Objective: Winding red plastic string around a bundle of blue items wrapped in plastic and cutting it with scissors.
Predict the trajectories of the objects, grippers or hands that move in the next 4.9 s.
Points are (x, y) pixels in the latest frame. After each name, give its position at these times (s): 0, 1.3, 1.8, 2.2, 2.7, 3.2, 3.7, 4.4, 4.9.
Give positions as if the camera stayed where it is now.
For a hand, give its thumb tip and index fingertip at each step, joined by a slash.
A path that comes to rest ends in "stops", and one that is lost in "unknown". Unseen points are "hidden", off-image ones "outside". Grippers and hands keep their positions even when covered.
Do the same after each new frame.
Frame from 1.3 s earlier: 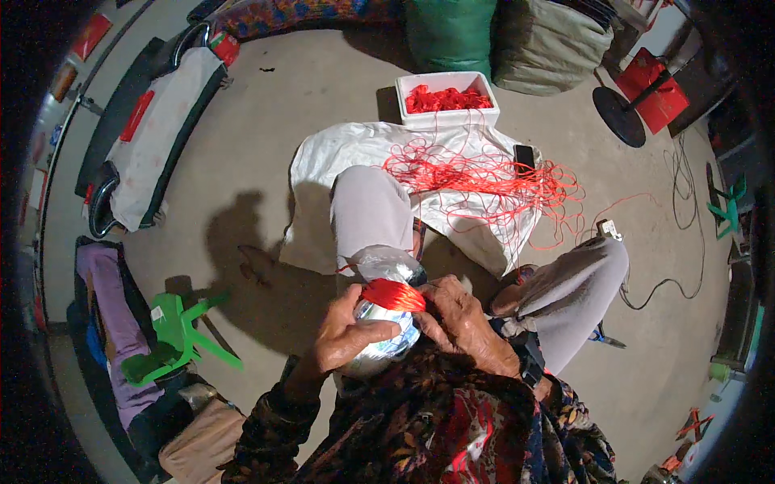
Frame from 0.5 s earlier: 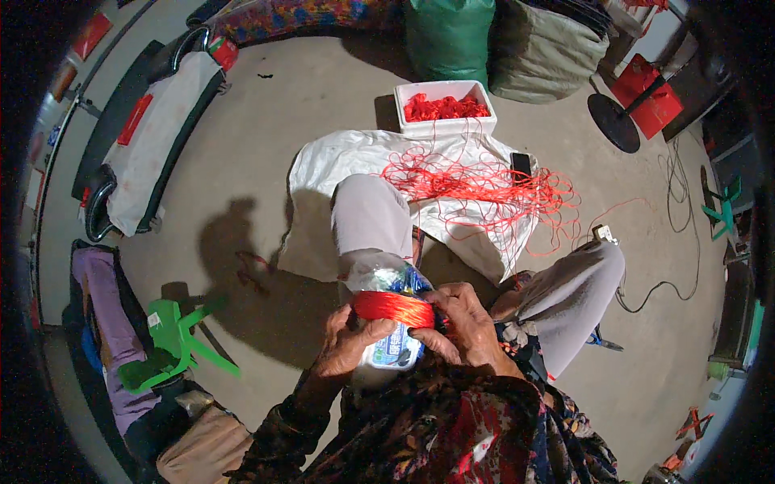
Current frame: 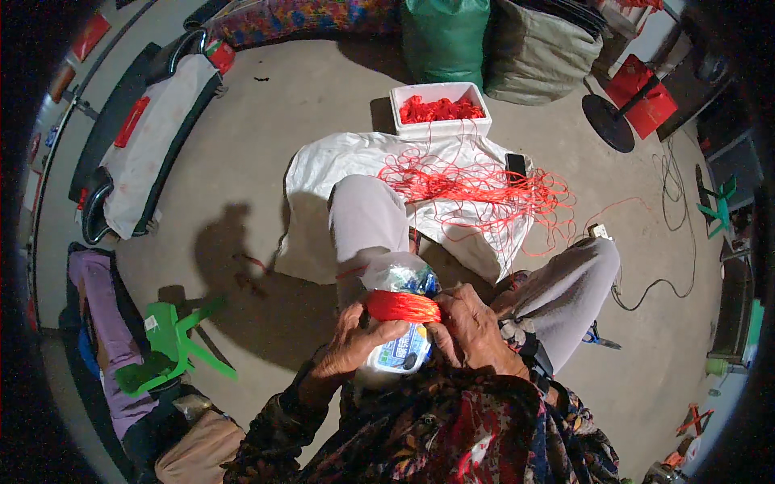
plastic-wrapped bundle of blue items: (398, 321) (391, 316) (389, 321) (400, 317) (406, 316) (411, 320) (428, 320) (439, 324) (439, 323)
coil of red plastic string: (403, 307) (395, 302) (403, 307) (412, 302) (421, 302) (424, 301) (441, 315) (450, 311) (450, 299)
left hand: (406, 327)/(391, 304) (365, 309)/(392, 288) (357, 311)/(384, 292) (374, 312)/(398, 294) (386, 311)/(411, 290) (401, 339)/(402, 314) (439, 354)/(432, 306) (447, 363)/(436, 311) (447, 356)/(441, 314)
right hand: (431, 326)/(439, 301) (436, 341)/(449, 283) (443, 332)/(446, 295) (449, 323)/(450, 295) (454, 336)/(459, 294) (461, 326)/(462, 301) (469, 340)/(475, 300) (474, 326)/(477, 307) (475, 311)/(471, 304)

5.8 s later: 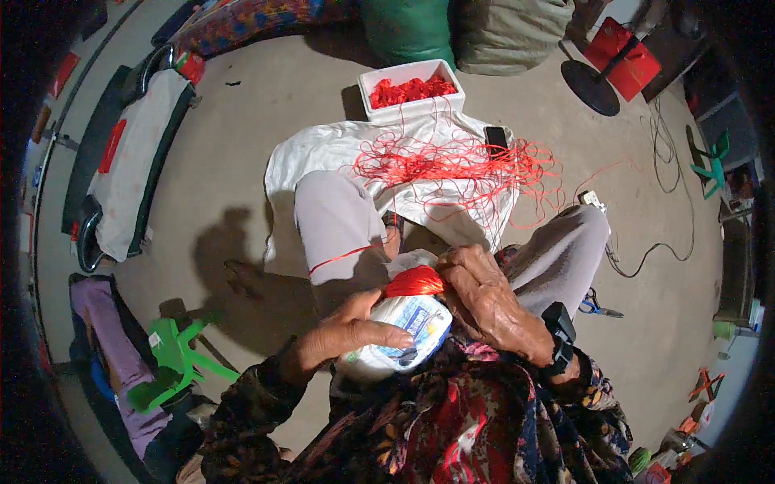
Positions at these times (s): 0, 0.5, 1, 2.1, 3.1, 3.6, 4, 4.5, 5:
plastic-wrapped bundle of blue items: (402, 327) (401, 329) (420, 325) (238, 317) (294, 265) (290, 225) (290, 225) hidden hidden
coil of red plastic string: (415, 283) (418, 288) (430, 281) (551, 172) (494, 225) (437, 241) (456, 271) (456, 252) (458, 242)
left hand: (412, 342)/(417, 304) (405, 348)/(415, 319) (414, 362)/(408, 290) (213, 333)/(220, 316) (283, 271)/(280, 266) (428, 275)/(439, 190) (436, 268)/(463, 228) (426, 242)/(456, 218) (442, 242)/(454, 215)
right hand: (448, 293)/(451, 279) (443, 305)/(437, 284) (451, 284)/(448, 287) (574, 150)/(576, 167) (503, 224)/(502, 209) (446, 256)/(438, 236) (466, 260)/(449, 257) (475, 280)/(472, 249) (476, 252)/(479, 241)

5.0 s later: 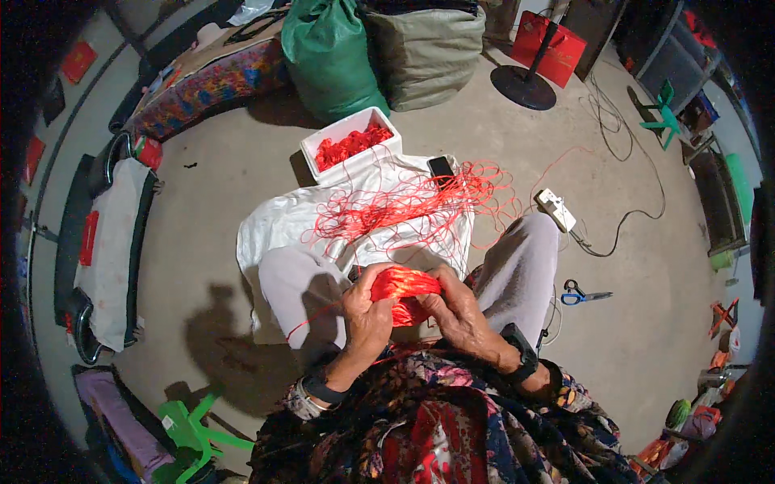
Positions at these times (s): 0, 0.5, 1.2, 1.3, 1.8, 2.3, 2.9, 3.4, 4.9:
coil of red plastic string: (403, 294) (407, 284) (404, 292) (407, 291) (410, 304) (404, 304) (408, 329) (427, 353) (451, 334)
left hand: (389, 297)/(394, 271) (380, 288)/(391, 259) (385, 293)/(401, 273) (391, 294)/(404, 277) (391, 302)/(399, 290) (390, 312)/(392, 295) (411, 312)/(418, 275) (454, 385)/(460, 330) (459, 354)/(453, 340)
right hand: (422, 299)/(423, 288) (429, 282)/(432, 278) (414, 329)/(417, 274) (412, 319)/(419, 277) (425, 312)/(425, 303) (430, 308)/(431, 301) (452, 333)/(447, 325) (442, 372)/(440, 353) (468, 335)/(471, 321)

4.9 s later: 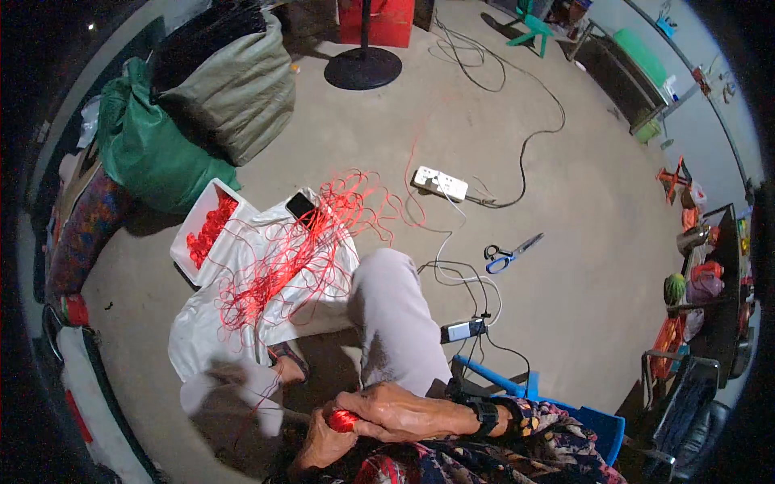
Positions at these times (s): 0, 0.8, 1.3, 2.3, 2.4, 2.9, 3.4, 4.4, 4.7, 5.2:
coil of red plastic string: (343, 420) (331, 407) (210, 465) outside outside (155, 483) (139, 415) (193, 364) stops
single length of red string: (407, 172) (407, 172) (407, 172) (407, 172) (407, 172) (407, 172) (407, 172) (411, 179) (418, 188) (415, 175)
left hand: (367, 426)/(358, 411) (338, 407)/(328, 399) (214, 449)/(221, 449) outside outside (135, 469)/(159, 483) (123, 388)/(146, 412) (197, 340)/(207, 355) (198, 338)/(208, 351) (208, 331)/(218, 342)
right hand: (351, 426)/(349, 410) (340, 418)/(315, 390) (331, 418)/(320, 405) (259, 412)/(268, 402) (284, 406)/(281, 395) (344, 344)/(346, 335) (384, 362)/(375, 354) (425, 218)/(431, 219) (430, 216)/(438, 221) (424, 203)/(424, 208)

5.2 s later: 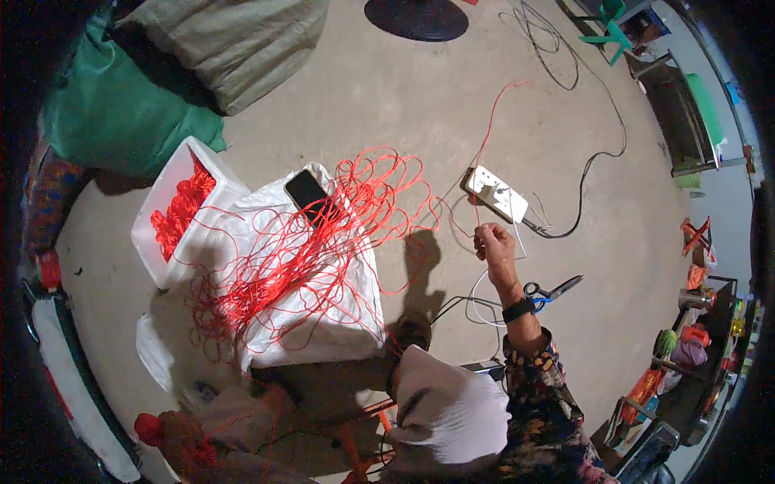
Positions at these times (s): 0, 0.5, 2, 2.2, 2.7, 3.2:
coil of red plastic string: (173, 438) (184, 464) hidden outside outside outside
single length of red string: (472, 181) (560, 280) outside (348, 480) outside outside
left hand: (182, 400)/(197, 409) (206, 424)/(223, 423) unknown
right hand: (481, 227)/(479, 233) (611, 236)/(606, 245) (557, 366)/(560, 364) (595, 299)/(603, 301) (532, 397)/(517, 371) outside

